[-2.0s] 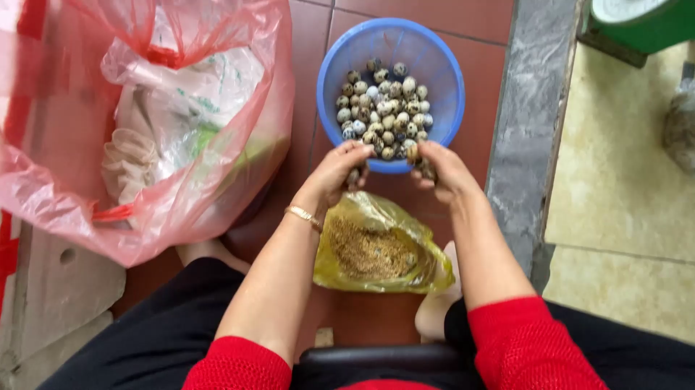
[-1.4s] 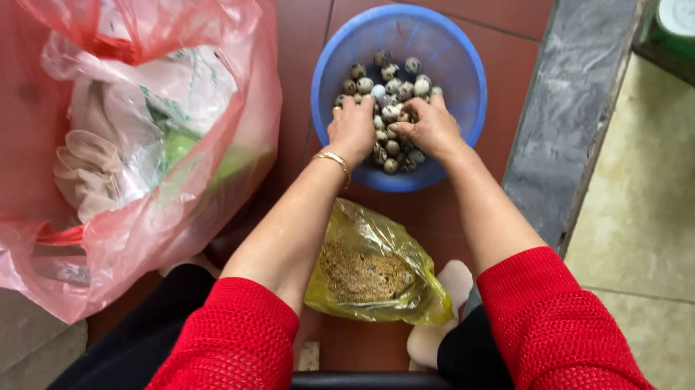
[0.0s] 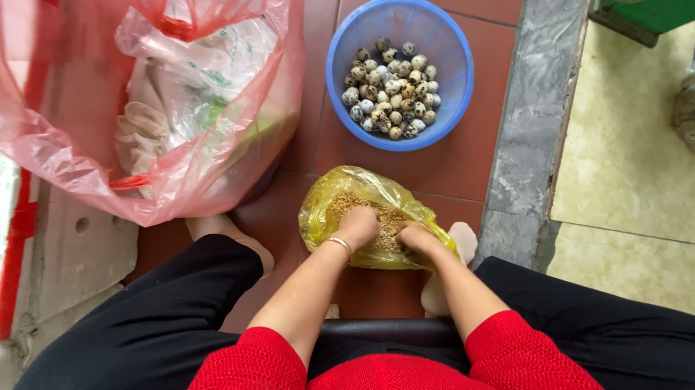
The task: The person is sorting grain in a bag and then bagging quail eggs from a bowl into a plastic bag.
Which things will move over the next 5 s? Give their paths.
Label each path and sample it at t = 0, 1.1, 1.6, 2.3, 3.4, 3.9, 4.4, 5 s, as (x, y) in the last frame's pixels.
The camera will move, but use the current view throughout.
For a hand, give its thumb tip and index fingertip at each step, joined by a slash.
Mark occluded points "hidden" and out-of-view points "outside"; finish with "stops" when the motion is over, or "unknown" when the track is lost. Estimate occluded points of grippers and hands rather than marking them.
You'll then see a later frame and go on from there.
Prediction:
handful of quail eggs: hidden hidden hidden hidden hidden (366, 223) (365, 217) (349, 129)
handful of quail eggs: hidden hidden hidden hidden (403, 210) (400, 230) (414, 184) (415, 141)
left hand: (376, 221)/(377, 223) (376, 221)/(382, 219) (392, 249)/(391, 253) (389, 249)/(390, 256) (385, 212)/(385, 213) (385, 211)/(380, 207) (386, 199)/(377, 204) (359, 116)/(357, 107)
right hand: (399, 248)/(392, 241) (409, 239)/(407, 237) (412, 241)/(416, 240) (425, 244)/(428, 244) (392, 208)/(402, 205) (383, 220)/(383, 214) (407, 160)/(421, 152) (384, 153)/(392, 152)

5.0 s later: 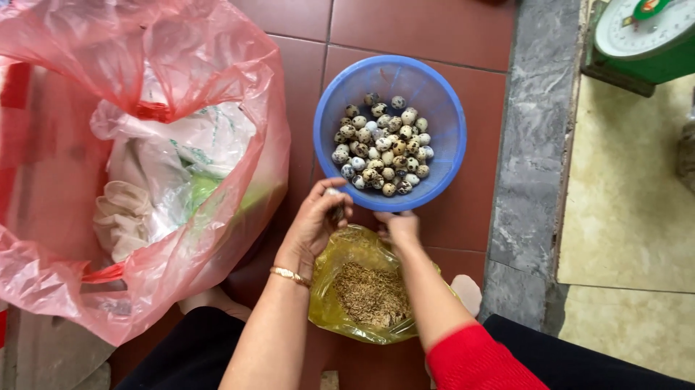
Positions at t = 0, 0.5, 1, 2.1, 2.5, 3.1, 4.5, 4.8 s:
handful of quail eggs: (336, 207) (354, 142) hidden hidden hidden hidden hidden hidden
handful of quail eggs: (407, 206) (405, 166) (376, 156) hidden hidden hidden hidden hidden
left hand: (345, 195)/(343, 181) (355, 146)/(357, 139) (370, 168)/(363, 140) (367, 339)/(365, 344) (383, 374)/(369, 354) (387, 362)/(371, 352) (373, 348)/(363, 341) (368, 349)/(358, 336)
right hand: (376, 213)/(385, 210) (395, 143)/(395, 143) (369, 167)/(374, 148) (381, 323)/(361, 320) (388, 320)/(383, 305) (396, 324)/(390, 316) (394, 306)/(393, 289) (369, 335)/(352, 310)

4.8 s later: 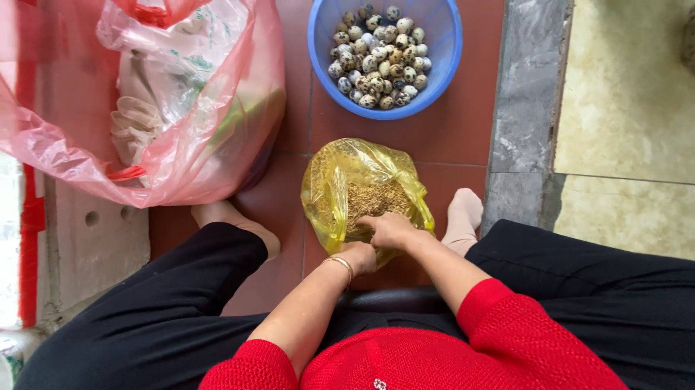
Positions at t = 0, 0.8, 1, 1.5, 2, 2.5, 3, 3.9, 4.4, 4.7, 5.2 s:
handful of quail eggs: hidden hidden hidden hidden (408, 215) (396, 208) (395, 207) (393, 205) (401, 8) (381, 3) hidden
handful of quail eggs: hidden hidden hidden hidden hidden hidden hidden (364, 207) (362, 27) (374, 11) hidden
left hand: (374, 265)/(365, 257) (374, 227)/(368, 223) (373, 226)/(371, 221) (370, 226)/(373, 228) (373, 228)/(375, 231) (391, 248)/(387, 230) (374, 238)/(377, 230) (377, 217)/(367, 210) (370, 37)/(368, 24) (371, 16)/(374, 8) (355, 25)/(353, 1)
right hand: (373, 242)/(356, 222) (385, 222)/(378, 199) (393, 210)/(393, 209) (383, 230)/(390, 221) (401, 212)/(397, 200) (386, 217)/(389, 211) (376, 221)/(384, 209) (380, 211)/(383, 204) (393, 23)/(390, 2) (387, 11)/(375, 0) (395, 6)/outside

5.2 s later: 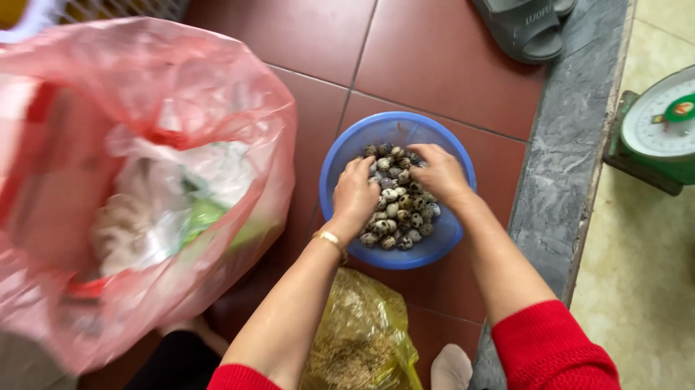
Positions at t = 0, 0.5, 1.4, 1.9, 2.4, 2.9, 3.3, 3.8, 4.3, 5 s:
yellow plastic bag of grain husks: (358, 336) (344, 338) (347, 316) (349, 317) (350, 322) (347, 326) (347, 326) (346, 328) (343, 329) (340, 335)
handful of quail eggs: hidden hidden hidden hidden hidden hidden (315, 365) hidden hidden outside
left hand: (368, 184)/(371, 158) (347, 352)/(350, 365) (297, 381)/(293, 365) outside/(318, 381) (324, 385)/(323, 365) outside/(319, 389) outside/(323, 389) (274, 364)/(287, 349) (288, 363)/(284, 344) (322, 386)/(320, 379)
right hand: (413, 169)/(408, 146) (350, 389)/(342, 386) (343, 375)/(330, 364) (361, 382)/(357, 369) outside/(346, 374) outside/(346, 374) (361, 381)/(361, 363) outside/(344, 379) (359, 366)/(358, 356) (352, 368)/(351, 358)

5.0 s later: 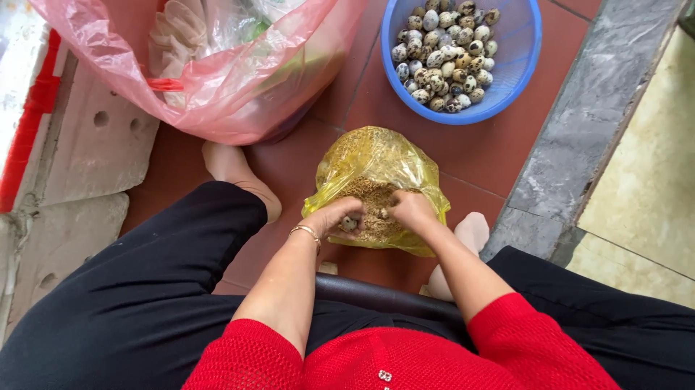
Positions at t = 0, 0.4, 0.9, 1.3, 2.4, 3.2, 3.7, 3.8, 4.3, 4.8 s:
handful of quail eggs: (349, 222) (344, 222) (356, 222) (380, 185) hidden hidden hidden hidden hidden hidden
handful of quail eggs: hidden hidden (393, 216) (450, 163) hidden hidden hidden hidden hidden hidden
left hand: (370, 210)/(364, 212) (368, 205)/(360, 210) (374, 211)/(377, 206) (400, 170)/(402, 160) (429, 42)/(440, 18) (354, 178)/(351, 175) (376, 181)/(357, 192) (379, 196)/(364, 201) (357, 210)/(355, 212) (378, 203)/(371, 195)
right hand: (391, 210)/(389, 205) (380, 221)/(384, 206) (377, 218)/(379, 203) (436, 152)/(433, 142) (466, 84)/(467, 80) (395, 186)/(385, 165) (388, 211)/(384, 196) (390, 212)/(386, 199) (385, 219)/(389, 206) (384, 213)/(380, 195)

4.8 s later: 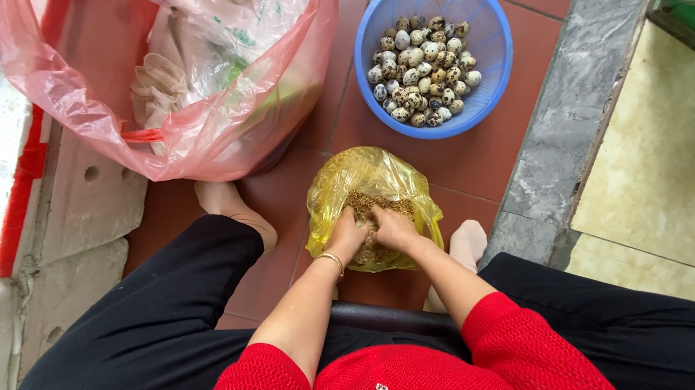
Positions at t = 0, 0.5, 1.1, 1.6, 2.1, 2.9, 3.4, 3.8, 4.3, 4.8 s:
yellow plastic bag of grain husks: (371, 206) (371, 207) (370, 205) (369, 204) (367, 204) (369, 203) (385, 204) stops
handful of quail eggs: hidden hidden hidden hidden hidden (396, 225) (396, 220) (447, 149) (463, 66) hidden
handful of quail eggs: hidden hidden hidden hidden hidden (352, 227) (361, 226) (389, 166) (420, 60) hidden
left hand: (366, 229)/(359, 220) (365, 240)/(360, 225) (352, 240)/(345, 236) (325, 221)/(318, 218) (344, 234)/(338, 232) (364, 234)/(350, 226) (369, 202)/(377, 219) (399, 141)/(403, 142) (420, 79)/(429, 65) (415, 88)/(424, 59)
right hand: (374, 237)/(369, 218) (376, 230)/(368, 219) (349, 224)/(342, 212) (354, 225)/(348, 216) (364, 227)/(367, 218) (381, 209)/(380, 207) (386, 202)/(376, 199) (443, 135)/(438, 123) (459, 75)/(464, 57) (475, 84)/(481, 65)

